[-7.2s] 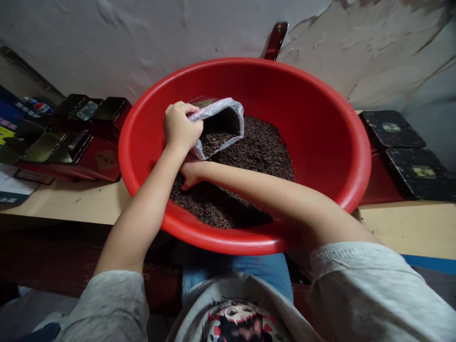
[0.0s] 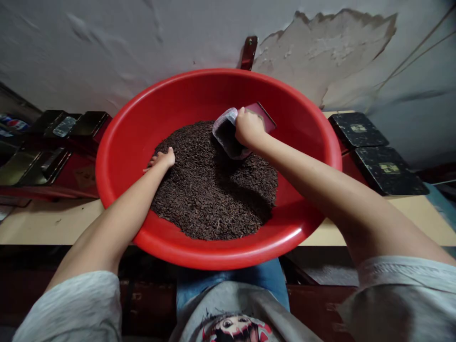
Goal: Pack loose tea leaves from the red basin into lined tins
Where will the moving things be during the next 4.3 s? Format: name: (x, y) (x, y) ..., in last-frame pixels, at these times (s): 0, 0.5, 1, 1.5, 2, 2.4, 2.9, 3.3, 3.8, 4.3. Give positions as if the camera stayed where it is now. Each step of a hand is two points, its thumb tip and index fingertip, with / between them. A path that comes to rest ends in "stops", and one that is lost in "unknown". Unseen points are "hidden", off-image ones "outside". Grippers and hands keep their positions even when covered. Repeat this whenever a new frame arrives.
red square tea tin: (244, 130) (257, 160) (260, 157) (249, 161) stops
clear plastic liner bag: (229, 133) (231, 171) (233, 163) (216, 158) (215, 159) (216, 158) stops
left hand: (171, 149)/(159, 155) (176, 155)/(170, 158) (169, 165)/(155, 169) (198, 161)/(198, 167) (174, 168)/(168, 176) (199, 160)/(208, 163) (188, 168)/(186, 177) (206, 153)/(219, 158) (189, 172)/(191, 180) unknown
right hand: (238, 128)/(240, 116) (229, 171)/(228, 145) (249, 166)/(242, 141) (222, 174)/(224, 152) (221, 174)/(224, 152) stops

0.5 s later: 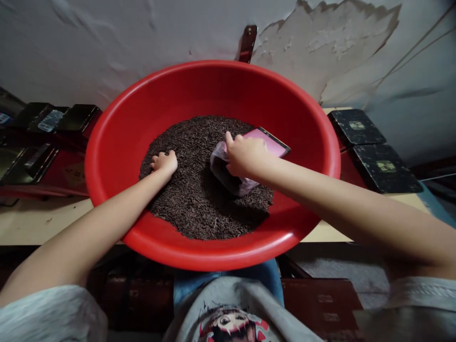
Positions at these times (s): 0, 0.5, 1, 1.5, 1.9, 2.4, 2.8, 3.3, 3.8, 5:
red square tea tin: (255, 157) (258, 153) (246, 158) (245, 159) (247, 159) (245, 158) (247, 158) (246, 157) (247, 158) (253, 135)
clear plastic liner bag: (228, 168) (230, 160) (213, 155) (212, 155) (212, 154) (212, 154) (213, 152) (211, 153) (212, 151) (244, 124)
left hand: (171, 151)/(165, 154) (164, 161)/(150, 165) (194, 157)/(195, 164) (170, 165)/(164, 173) (195, 157)/(205, 159) (184, 164)/(182, 174) (203, 149)/(216, 155) (185, 169)/(188, 178) unknown
right hand: (226, 168)/(225, 142) (246, 163)/(239, 137) (219, 171)/(221, 148) (218, 171)/(222, 148) stops

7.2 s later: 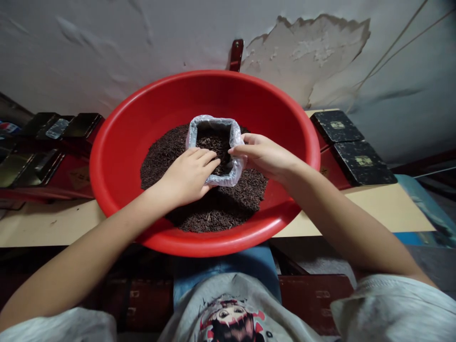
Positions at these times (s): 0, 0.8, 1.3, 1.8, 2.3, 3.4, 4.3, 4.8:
red square tea tin: (215, 154) (241, 150) (238, 157) (237, 155) (235, 154) (236, 155) (235, 155) (242, 138)
clear plastic liner bag: (215, 150) (228, 146) (213, 158) (211, 154) (209, 153) (207, 149) (214, 149) (240, 132)
left hand: (211, 181)/(220, 162) (172, 149)/(163, 145) (172, 143)/(162, 136) (176, 152)/(177, 156) (184, 153)/(189, 155) (192, 142)/(201, 147) (197, 142)/(203, 137) (197, 136)/(203, 132)
right hand: (226, 154)/(230, 150) (238, 140)/(236, 126) (215, 151)/(215, 140) (209, 152)/(207, 139) (207, 155)/(203, 139) (205, 154)/(201, 140) (211, 155)/(217, 139) (254, 123)/(253, 129)

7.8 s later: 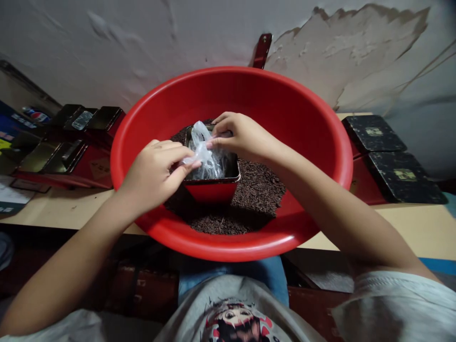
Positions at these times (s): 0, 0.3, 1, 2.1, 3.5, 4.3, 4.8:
red square tea tin: (212, 178) (212, 178) (212, 178) (212, 178) (200, 181) stops
clear plastic liner bag: (206, 154) (204, 156) (200, 157) (203, 150) (190, 151) (187, 144) (188, 148)
left hand: (199, 164)/(193, 169) (194, 166)/(200, 138) (174, 146)/(182, 150) (192, 170)/(190, 180) (174, 115)/(179, 120) (202, 105)/(192, 109) (170, 195)/(187, 143)
right hand: (203, 149)/(214, 147) (216, 166)/(204, 145) (223, 163)/(212, 146) (239, 113)/(233, 129) (195, 190)/(185, 126) (197, 192)/(193, 109) (189, 149)/(208, 149)

